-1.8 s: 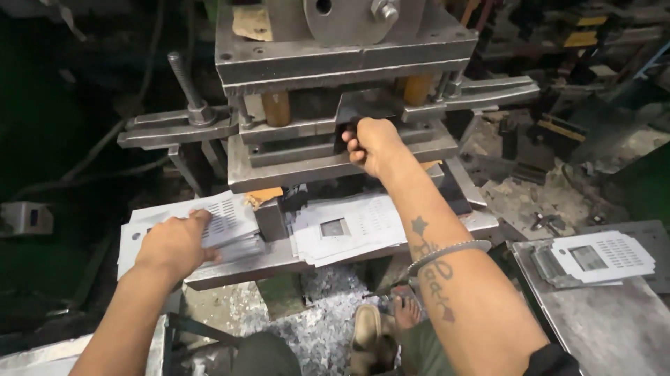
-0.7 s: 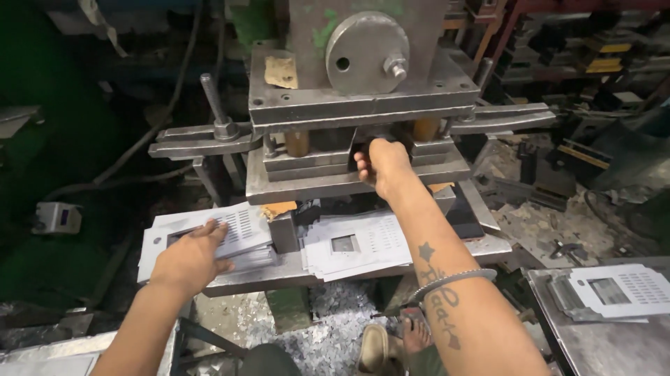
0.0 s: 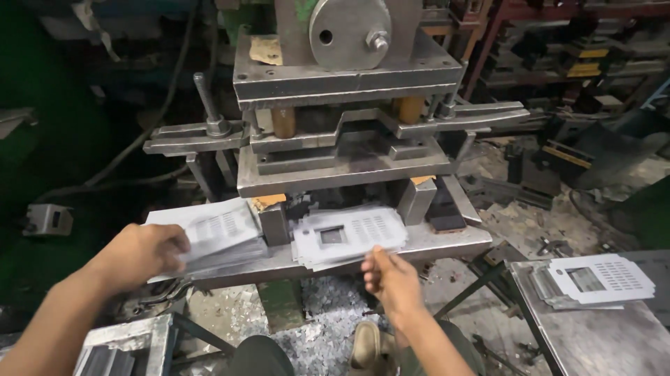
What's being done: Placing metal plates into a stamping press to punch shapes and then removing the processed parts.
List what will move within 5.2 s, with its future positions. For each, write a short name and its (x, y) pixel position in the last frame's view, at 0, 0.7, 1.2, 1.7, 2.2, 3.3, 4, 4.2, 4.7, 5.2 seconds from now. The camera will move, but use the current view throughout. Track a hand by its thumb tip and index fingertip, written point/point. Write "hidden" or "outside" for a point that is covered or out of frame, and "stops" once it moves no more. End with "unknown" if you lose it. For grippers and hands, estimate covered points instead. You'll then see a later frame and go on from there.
slotted metal plate: (201, 232) (324, 246) (350, 138) (356, 133) (360, 134) (362, 128) (345, 227) stops
slotted metal plate: hidden (195, 231) (195, 231) (195, 231) (195, 231) (195, 233) (159, 255) (137, 234) (350, 151) (361, 133)
left hand: (182, 264)/(184, 248) (266, 276)/(253, 234) (232, 282)/(201, 222) (234, 298)/(196, 232) (238, 296)/(198, 230) (124, 262)/(128, 277) (86, 295)/(95, 302) (52, 276)/(62, 275) (278, 177)/(298, 180) (227, 237)/(215, 230)
right hand: (379, 251)/(374, 256) (351, 252)/(340, 252) (375, 166)/(369, 170) (344, 151)/(343, 163) (354, 148)/(346, 146) (358, 142)/(348, 139) (369, 260)/(359, 273) (364, 272)/(354, 284) (363, 171)/(348, 172) (362, 141)/(353, 139)

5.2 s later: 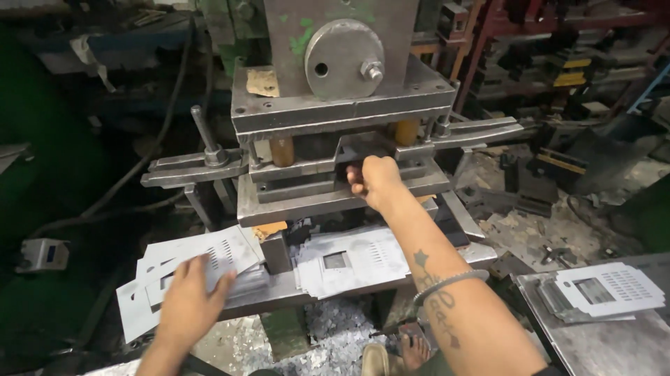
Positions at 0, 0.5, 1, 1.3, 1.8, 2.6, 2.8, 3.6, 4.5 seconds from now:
slotted metal plate: (361, 157) (361, 157) (363, 155) (360, 154) (357, 213) (353, 256) stops
slotted metal plate: (199, 266) (202, 264) (189, 268) (193, 269) (124, 298) (368, 163) (364, 151) (366, 158) (342, 193)
slotted metal plate: hidden hidden hidden hidden (202, 255) (202, 255) (202, 255) (201, 264) (158, 278)
left hand: (230, 269)/(217, 261) (225, 302)/(187, 262) (150, 296)/(112, 307) (143, 304)/(151, 317) (105, 306)/(119, 314) (268, 213)/(290, 215) (243, 285)/(259, 284) (123, 304)/(147, 313) (82, 316)/(102, 319)
right hand: (362, 164)/(353, 162) (354, 168)/(346, 169) (352, 166)/(346, 167) (355, 165)/(347, 164) (383, 236)/(380, 243) (353, 165)/(344, 168) (358, 162)/(348, 161) (358, 171)/(349, 171) (368, 207)/(367, 214)

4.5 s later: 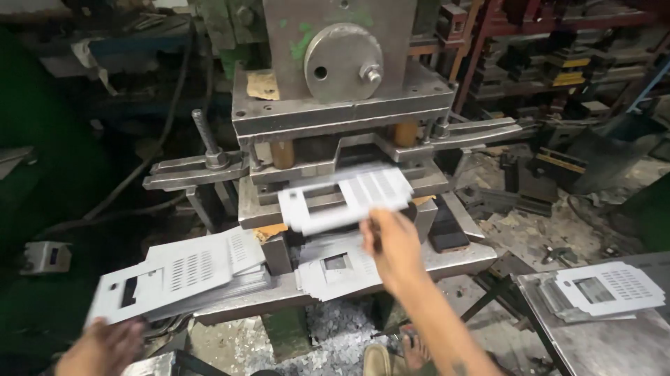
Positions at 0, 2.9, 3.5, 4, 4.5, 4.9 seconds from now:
slotted metal plate: (345, 198) (362, 259) (362, 259) (362, 259) hidden hidden
slotted metal plate: (163, 282) (372, 160) (373, 157) (376, 156) (361, 256) (361, 259)
slotted metal plate: (225, 251) (225, 251) (216, 257) (228, 259) (241, 262) (370, 188)
right hand: (372, 211)/(370, 219) (365, 172)/(355, 168) (364, 169)/(352, 169) (367, 165)/(354, 166) (395, 277)/(385, 286) (376, 214)/(361, 215)

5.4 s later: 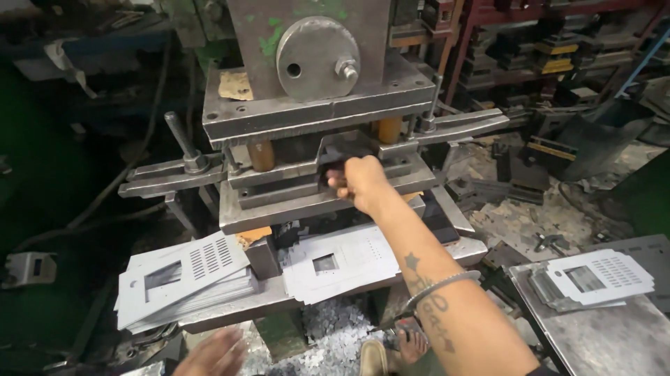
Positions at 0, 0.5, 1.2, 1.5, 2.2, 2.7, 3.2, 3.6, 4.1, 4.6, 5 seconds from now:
slotted metal plate: (349, 156) (349, 158) (353, 155) (352, 154) (345, 257) (345, 257) (345, 257) (345, 257) (345, 257) (345, 257) hidden
slotted metal plate: (185, 269) (185, 269) (152, 293) (149, 298) (332, 209) (350, 154) (352, 151) (352, 156) (354, 155) (351, 204) (351, 261)
slotted metal plate: hidden hidden (201, 258) (201, 258) (201, 258) (201, 258) (201, 258) (202, 259) (191, 268) (113, 311) (284, 245)
left hand: (223, 331)/(232, 326) (120, 324)/(131, 336) (48, 322)/(60, 324) (9, 337)/(23, 335) (263, 242)/(275, 240) (256, 282)/(270, 278) (105, 355)/(133, 354) (137, 302)/(143, 313) (119, 318)/(137, 321) (90, 331)/(103, 330) (207, 279)/(222, 274)
right hand: (343, 167)/(330, 166) (342, 170)/(329, 170) (346, 166)/(333, 165) (352, 167)/(343, 167) (357, 254)/(341, 260) (343, 165)/(338, 175) (343, 167)/(335, 167) (343, 169)/(336, 172) (346, 166)/(334, 166) (376, 221)/(376, 232) (354, 292)/(353, 313)

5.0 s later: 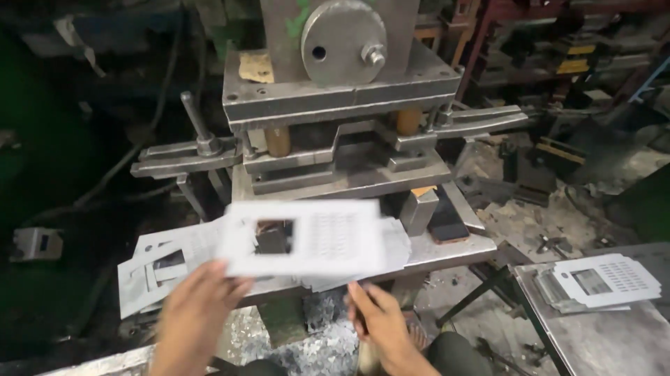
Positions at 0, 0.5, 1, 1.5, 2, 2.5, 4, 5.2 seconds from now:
slotted metal plate: (300, 239) (362, 149) (366, 150) (364, 152) (367, 152) (352, 239) (357, 252) (357, 252)
slotted metal plate: (183, 266) (183, 266) (183, 266) (197, 268) (153, 309) hidden (371, 151) (347, 168)
slotted metal plate: hidden hidden hidden hidden (217, 257) (217, 257) (217, 257) (156, 295)
left hand: (207, 270)/(222, 266) (278, 244)/(293, 239) (144, 356)/(177, 352) (121, 308)/(131, 321) (49, 338)/(62, 335) unknown
right hand: (355, 289)/(354, 310) (350, 155)/(342, 161) (356, 162)/(345, 162) (354, 162)/(343, 168) (356, 161)/(346, 161) (382, 257)/(378, 266) (359, 162)/(350, 164) (366, 178)/(365, 184)

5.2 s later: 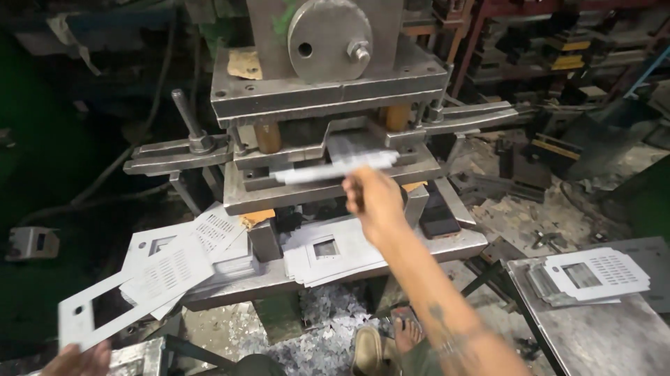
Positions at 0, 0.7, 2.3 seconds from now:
slotted metal plate: (335, 165) (344, 247) (344, 247)
slotted metal plate: (138, 291) (164, 271) (355, 145)
left hand: (74, 335)/(88, 332) (89, 332)/(113, 324) (246, 300)/(260, 295)
right hand: (355, 175)/(353, 181) (387, 301)/(379, 313) (338, 161)/(334, 174)

